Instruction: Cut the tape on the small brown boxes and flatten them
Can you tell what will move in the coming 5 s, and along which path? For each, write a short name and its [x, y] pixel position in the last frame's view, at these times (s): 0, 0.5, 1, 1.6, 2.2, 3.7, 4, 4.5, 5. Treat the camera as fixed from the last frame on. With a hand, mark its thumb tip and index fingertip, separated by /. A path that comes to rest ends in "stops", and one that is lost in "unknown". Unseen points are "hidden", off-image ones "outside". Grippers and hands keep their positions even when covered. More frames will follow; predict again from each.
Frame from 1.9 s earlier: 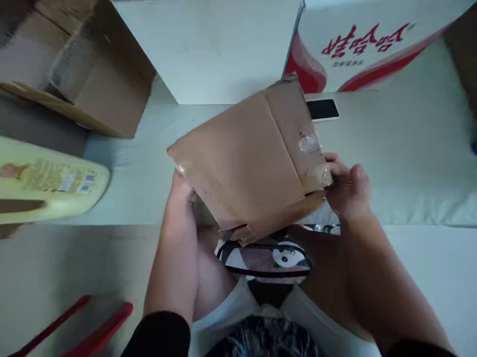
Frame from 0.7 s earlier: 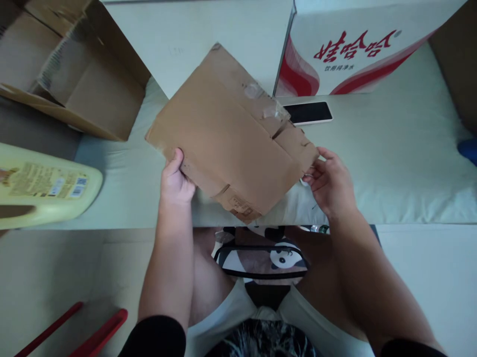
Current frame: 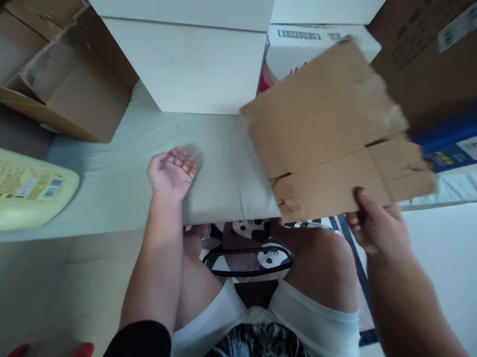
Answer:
small brown cardboard box: [332, 134] [413, 50] [352, 92] stops
small brown cardboard box: [71, 79] [71, 79] [71, 79] [71, 79] [144, 107] [250, 179] [253, 178] [234, 143] [236, 124]
left hand: [166, 147]/[176, 150] [182, 146]/[186, 150] [159, 149]/[166, 153] [100, 169]/[101, 173] [94, 187]/[95, 194] [205, 160]/[211, 154] [205, 160]/[209, 154] [155, 154]/[174, 149] [193, 157]/[207, 165]
right hand: [353, 186]/[359, 198] [424, 104]/[429, 103] [330, 141]/[330, 142] [86, 138]/[59, 114] [150, 132]/[146, 119] [286, 176]/[279, 170] [287, 176]/[280, 171] [286, 165]/[272, 163] unknown

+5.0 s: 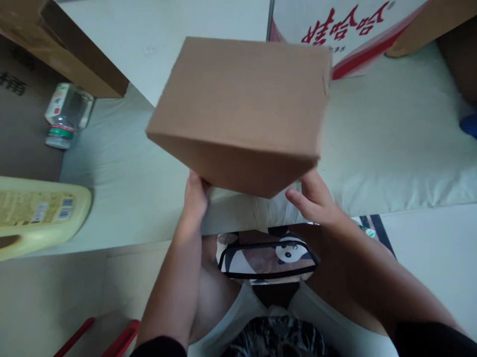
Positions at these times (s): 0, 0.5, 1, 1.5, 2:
small brown cardboard box: [242, 114] [254, 149] [224, 172] [227, 171] [234, 166]
left hand: [193, 166]/[213, 170] [230, 173]/[231, 204] [179, 178]/[168, 140] [195, 176]/[180, 142] [194, 180]/[181, 145]

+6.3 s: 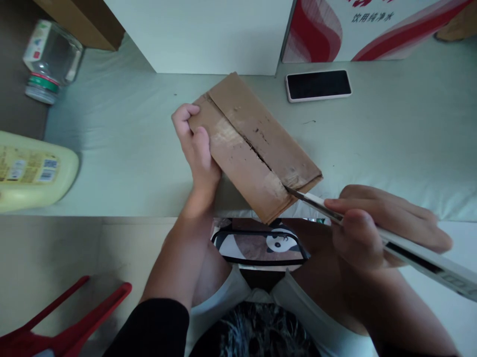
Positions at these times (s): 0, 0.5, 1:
white utility knife: hidden [392, 238] [402, 176]

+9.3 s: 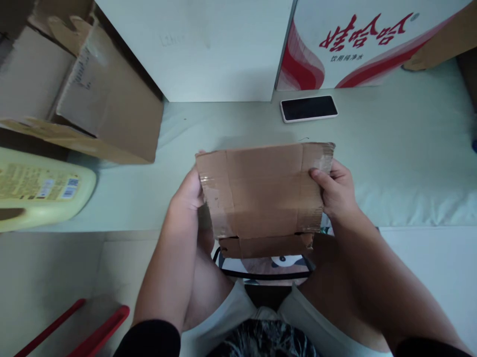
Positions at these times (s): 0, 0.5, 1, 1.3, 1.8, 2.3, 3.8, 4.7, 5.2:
small brown cardboard box: [265, 196] [269, 197] [240, 132] [244, 133] [372, 108] outside [429, 50] stops
small brown cardboard box: [101, 99] [101, 99] [101, 99] [101, 99] [101, 99] [101, 99] [115, 164] [230, 195] [200, 185]
right hand: [309, 171]/[310, 169] [325, 158]/[324, 173] [343, 150]/[327, 162] [304, 175]/[303, 179] [399, 208]/[395, 219] outside [145, 223]/[154, 183] [266, 241]/[248, 211] [274, 210]/[251, 184]

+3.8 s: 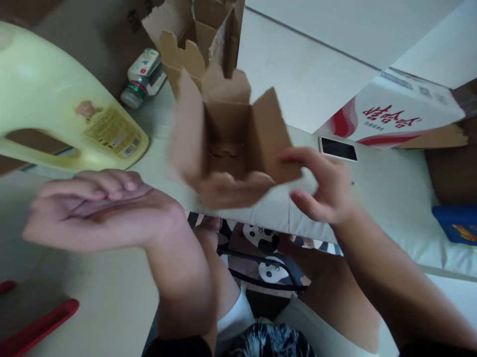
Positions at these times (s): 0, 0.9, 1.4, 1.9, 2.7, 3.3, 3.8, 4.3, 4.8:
small brown cardboard box: [233, 139] [292, 194] [273, 178] [321, 164] [296, 191] [292, 195] [304, 198] stops
white utility knife: [354, 185] [354, 185] [354, 185] [354, 185] [354, 185] [328, 179] [363, 186] [339, 186] [332, 185]
left hand: [106, 133]/[163, 144] [299, 152]/[294, 140] unknown
right hand: [279, 191]/[275, 164] [335, 234]/[316, 209] [338, 213]/[316, 189] [351, 215]/[353, 185] [347, 213]/[332, 201] [327, 189]/[331, 191] [395, 202]/[368, 191] [350, 197]/[342, 183] [345, 197]/[333, 183]

